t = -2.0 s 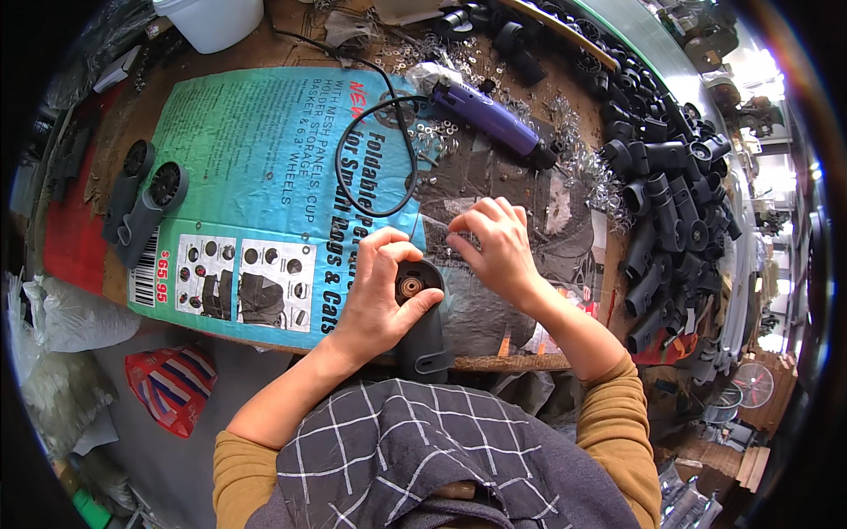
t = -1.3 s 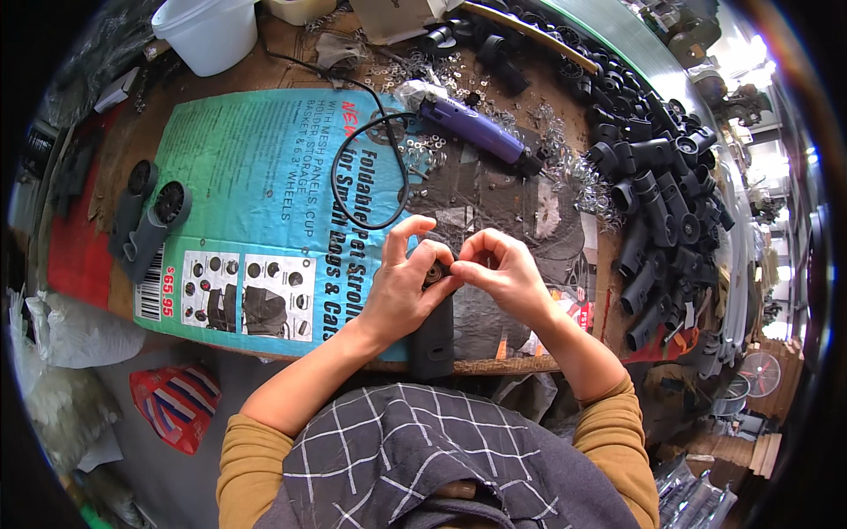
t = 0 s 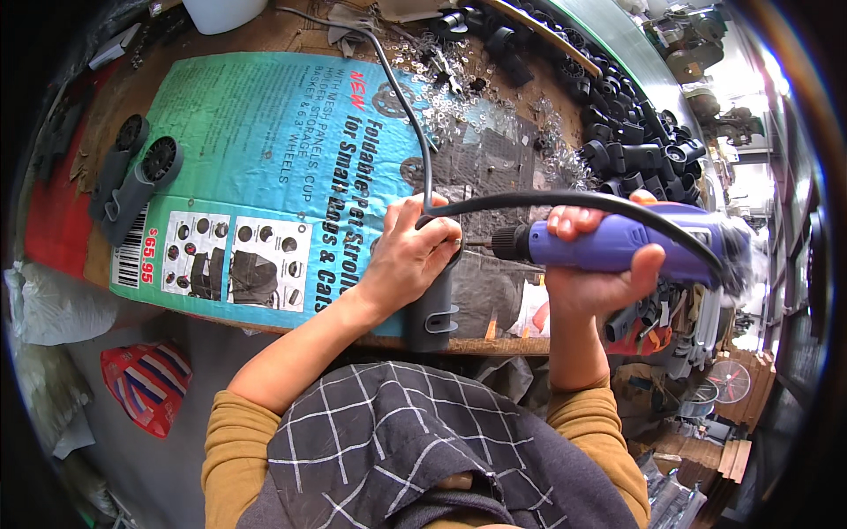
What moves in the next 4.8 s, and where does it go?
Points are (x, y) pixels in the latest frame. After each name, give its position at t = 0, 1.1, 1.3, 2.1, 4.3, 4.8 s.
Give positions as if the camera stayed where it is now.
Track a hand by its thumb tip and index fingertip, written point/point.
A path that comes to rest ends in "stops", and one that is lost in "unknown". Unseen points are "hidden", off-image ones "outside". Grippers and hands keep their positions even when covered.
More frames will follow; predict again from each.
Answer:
purple electric screwdriver: (615, 243) (586, 273) (583, 274) (575, 261) (458, 99) (458, 99)
left hand: (450, 247)/(453, 237) (446, 256)/(441, 242) (444, 254)/(445, 232) (441, 244)/(448, 210) unknown
right hand: (663, 268)/(628, 198) (586, 310)/(583, 203) (569, 316)/(576, 199) (545, 293)/(525, 179) unknown

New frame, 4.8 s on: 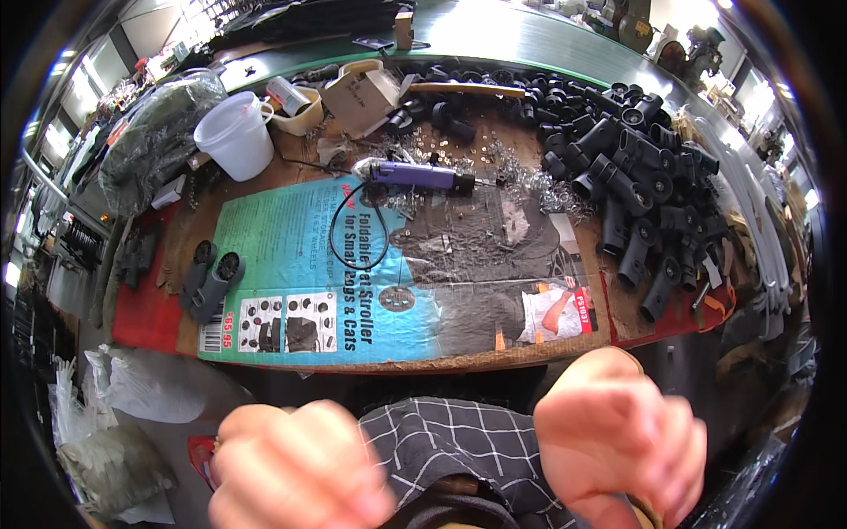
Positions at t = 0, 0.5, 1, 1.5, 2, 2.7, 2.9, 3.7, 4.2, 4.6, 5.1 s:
gray plastic hinge joint: (217, 286) (217, 286) (217, 286) (217, 286) (217, 286) (222, 285) (229, 262) (451, 284) (451, 288) (451, 288) (454, 295)
small metal spring: hidden hidden hidden hidden hidden hidden hidden hidden (493, 208) (472, 228) (443, 254)

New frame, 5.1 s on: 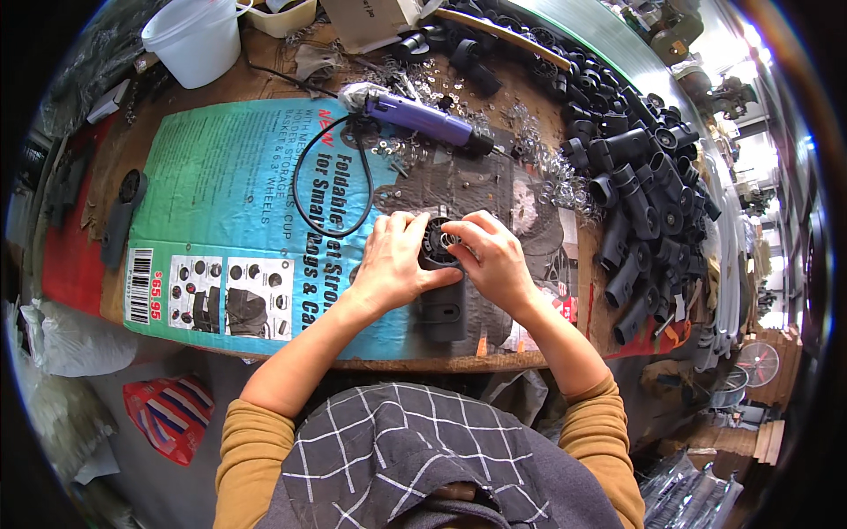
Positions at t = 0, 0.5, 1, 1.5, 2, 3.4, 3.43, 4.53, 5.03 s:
round gray plastic cap: hidden hidden (485, 105) (177, 346) (158, 430) hidden hidden hidden hidden
round gray plastic cap: hidden hidden hidden hidden hidden (456, 257) (452, 259) (159, 365) (159, 454)
round gray plastic cap: hidden hidden hidden hidden hidden hidden hidden (379, 100) (304, 259)
left hand: (451, 277)/(422, 212) (448, 286)/(427, 222) (451, 229)/(421, 185) (171, 365)/(179, 356) (170, 433)/(176, 430) (431, 244)/(443, 227) (418, 246)/(433, 229) (147, 377)/(152, 366) (157, 457)/(164, 452)
right hand: (451, 247)/(446, 227) (471, 175)/(485, 165) (507, 113)/(498, 108) (438, 236)/(424, 214) (409, 280)/(397, 268) (487, 266)/(477, 234) (486, 263)/(476, 231) (392, 116)/(405, 74) (307, 265)/(306, 213)

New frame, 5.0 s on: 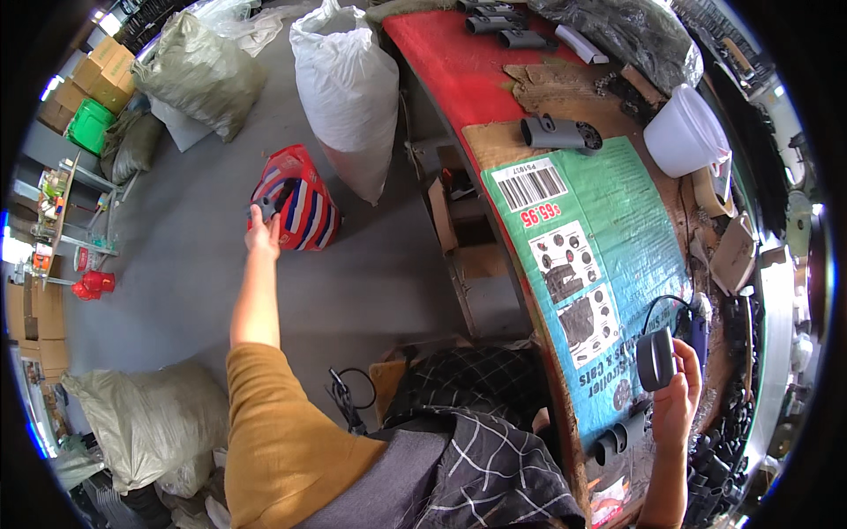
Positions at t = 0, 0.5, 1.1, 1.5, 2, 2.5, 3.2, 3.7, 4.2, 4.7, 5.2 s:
gray plastic hinge joint: (622, 435) (622, 435) (622, 435) (609, 431) (602, 437) (601, 440) (628, 468) (645, 438) (610, 433) stops
round gray plastic cap: (656, 360) (623, 359) (632, 454) (650, 428) (626, 419) (626, 418) (634, 457) hidden hidden hidden hidden
left hand: (259, 210)/(267, 217) (610, 339)/(619, 338) (625, 427)/(649, 385) (612, 436)/(637, 394) (617, 422)/(624, 403) (610, 422)/(613, 401) (622, 481)/(645, 444) (636, 437)/(653, 391) (622, 431)/(642, 408) (624, 433)/(647, 400) (626, 433)/(646, 398)
right hand: (680, 376)/(670, 341) (594, 391)/(660, 349) (625, 462)/(638, 463) (642, 444)/(661, 430) (620, 434)/(635, 418) (620, 428)/(635, 417) (607, 472)/(632, 455) (628, 425)/(641, 419) (677, 386)/(677, 386) (670, 394)/(669, 397) (646, 420)/(645, 421)

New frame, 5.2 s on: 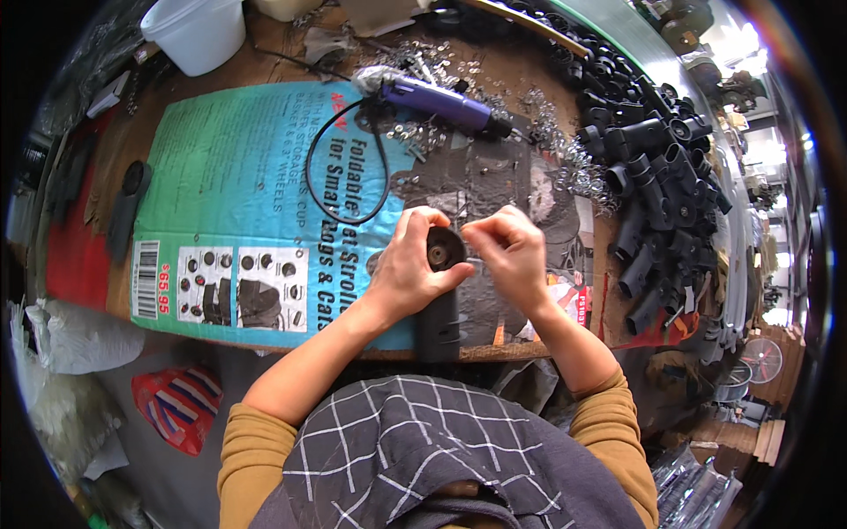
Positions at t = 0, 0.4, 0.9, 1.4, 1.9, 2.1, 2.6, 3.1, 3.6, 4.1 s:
purple electric screwdriver: (437, 103) (437, 103) (437, 103) (425, 100) (528, 129) (560, 181) (620, 243) (617, 249) (598, 276) (580, 268)
left hand: (466, 269)/(439, 219) (472, 260)/(455, 221) (469, 260)/(460, 249) (476, 263)/(464, 256) (477, 260)/(463, 253) (476, 258)/(459, 251) (474, 261)/(460, 255) (475, 261)/(462, 253) (471, 259)/(456, 242) (470, 256)/(462, 217)
right hand: (472, 230)/(475, 230) (508, 166)/(515, 167) (468, 207)/(470, 202) (452, 120)/(448, 80) (493, 169)/(517, 116) (512, 188)/(545, 154) (631, 253)/(582, 198) (620, 258)/(592, 182) (593, 289)/(546, 212) (556, 285)/(516, 213)

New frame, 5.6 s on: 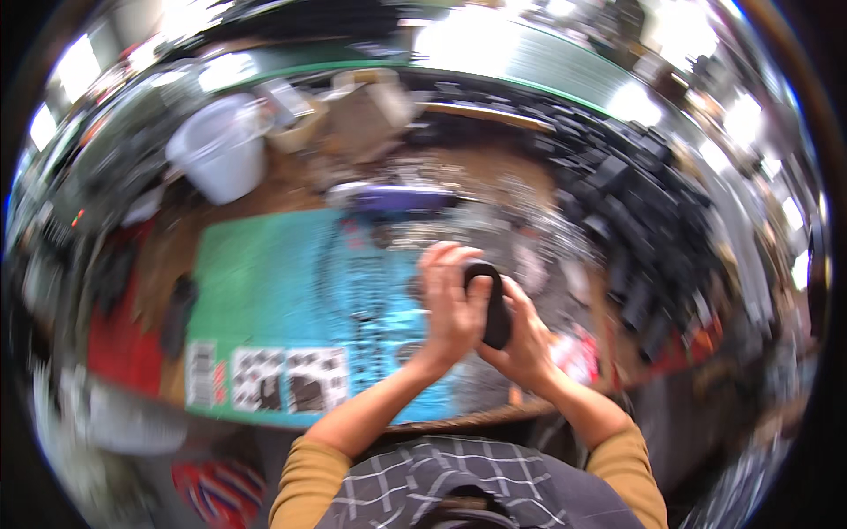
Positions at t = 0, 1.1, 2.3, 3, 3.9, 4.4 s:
gray plastic hinge joint: (179, 315) (183, 307) (335, 350) stops
gray plastic hinge joint: hidden (102, 294) (111, 274) (287, 368) stops
gray plastic hinge joint: hidden hidden (103, 265) (103, 265) (133, 277) (214, 322)
gray plastic hinge joint: hidden hidden (92, 274) (92, 274) (110, 279) (182, 308)
left hand: (484, 281)/(471, 258) (200, 319)/(170, 303) (120, 284)/(108, 288) (144, 361)/(147, 353) (117, 305)/(111, 301) (186, 357)/(180, 348)
right hand: (482, 343)/(510, 282) (413, 227)/(402, 196) (247, 300)/(238, 260) (228, 285)/(233, 259) unknown

